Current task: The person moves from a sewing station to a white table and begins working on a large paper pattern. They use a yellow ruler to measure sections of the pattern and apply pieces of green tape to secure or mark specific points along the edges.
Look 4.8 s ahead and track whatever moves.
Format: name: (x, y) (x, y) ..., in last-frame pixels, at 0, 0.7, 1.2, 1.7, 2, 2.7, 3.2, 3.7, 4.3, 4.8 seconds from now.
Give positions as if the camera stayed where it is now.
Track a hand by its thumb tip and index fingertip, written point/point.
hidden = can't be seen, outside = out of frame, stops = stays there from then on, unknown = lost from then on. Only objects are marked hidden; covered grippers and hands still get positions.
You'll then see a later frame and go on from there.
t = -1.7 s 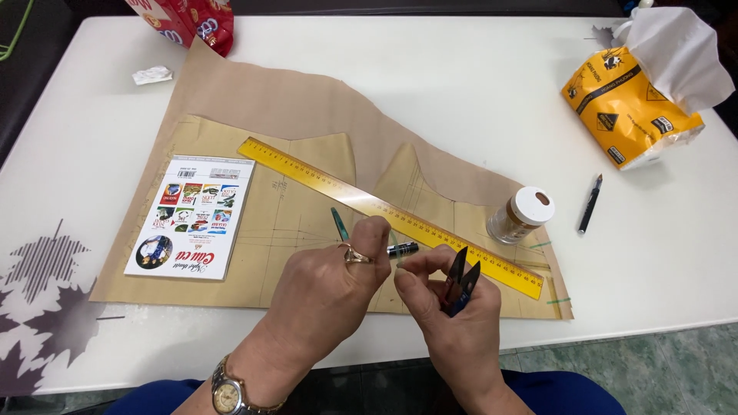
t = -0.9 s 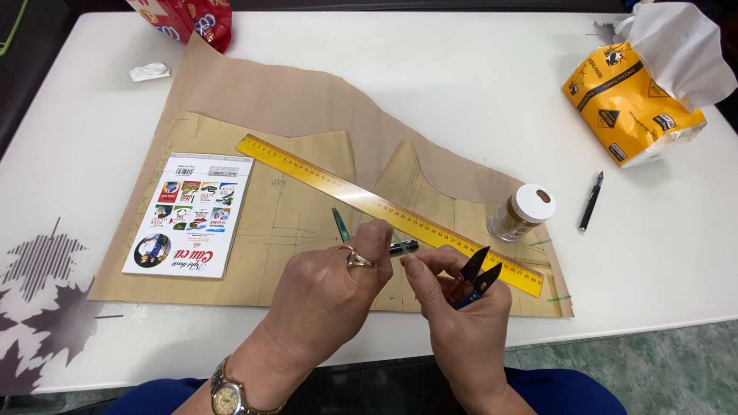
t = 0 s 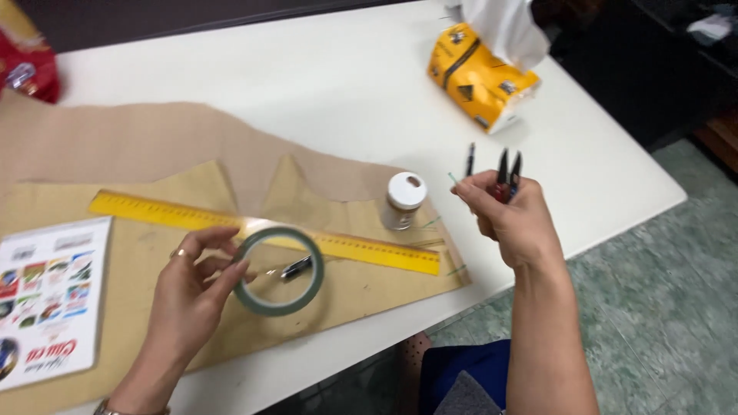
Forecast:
green tape roll: (278, 271) (264, 281) stops
red and blue thread snips: (506, 179) (476, 160) (483, 164) (460, 176) (445, 175) (445, 177) (443, 176) (458, 167) (461, 166) (453, 168)
small clear jar with white lid: (402, 201) (402, 201) (402, 201) (402, 201) (402, 202) (363, 120) stops
short strip of green tape: (453, 179) (442, 172) (447, 172) (428, 169) (412, 168) (414, 172) (411, 173) (425, 162) (430, 177) (422, 181)
left hand: (245, 264)/(238, 235) (321, 243)/(314, 227) (370, 232)/(367, 212) (422, 220)/(389, 186) (420, 220)/(392, 187) (374, 137)/(354, 111) (360, 250)/(364, 236) (375, 248)/(388, 224) (386, 251)/(415, 217) (384, 247)/(417, 214)
right hand: (458, 187)/(463, 196) (447, 177)/(448, 187) (452, 181)/(453, 184) (429, 178)/(427, 184) (413, 177)/(411, 181) (415, 182)/(414, 186) (416, 182)/(414, 186) (426, 171)/(423, 176) (434, 182)/(435, 184) (430, 181)/(430, 186)

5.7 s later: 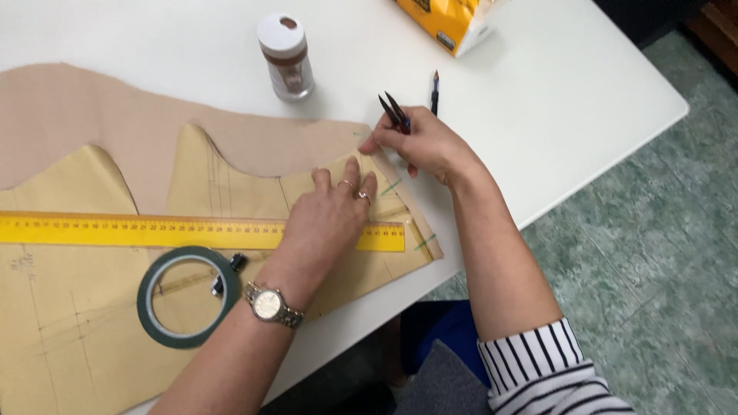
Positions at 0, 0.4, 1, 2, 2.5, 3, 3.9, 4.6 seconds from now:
red and blue thread snips: (397, 115) (396, 116) (384, 113) (375, 119) stops
short strip of green tape: (361, 135) (361, 136) (360, 149) stops
left hand: (341, 209)/(367, 177) (344, 210)/(365, 180) (344, 215)/(363, 171) (345, 219)/(367, 173) (346, 215)/(366, 175) (347, 214)/(367, 176) (353, 216)/(363, 179) (364, 216)/(352, 172)
right hand: (367, 137)/(369, 145) (368, 140)/(371, 143) (374, 147)/(377, 149) (373, 147)/(376, 150) (376, 145)/(376, 149) (374, 146)/(376, 149) (370, 153)/(373, 150) (374, 152)/(376, 148)

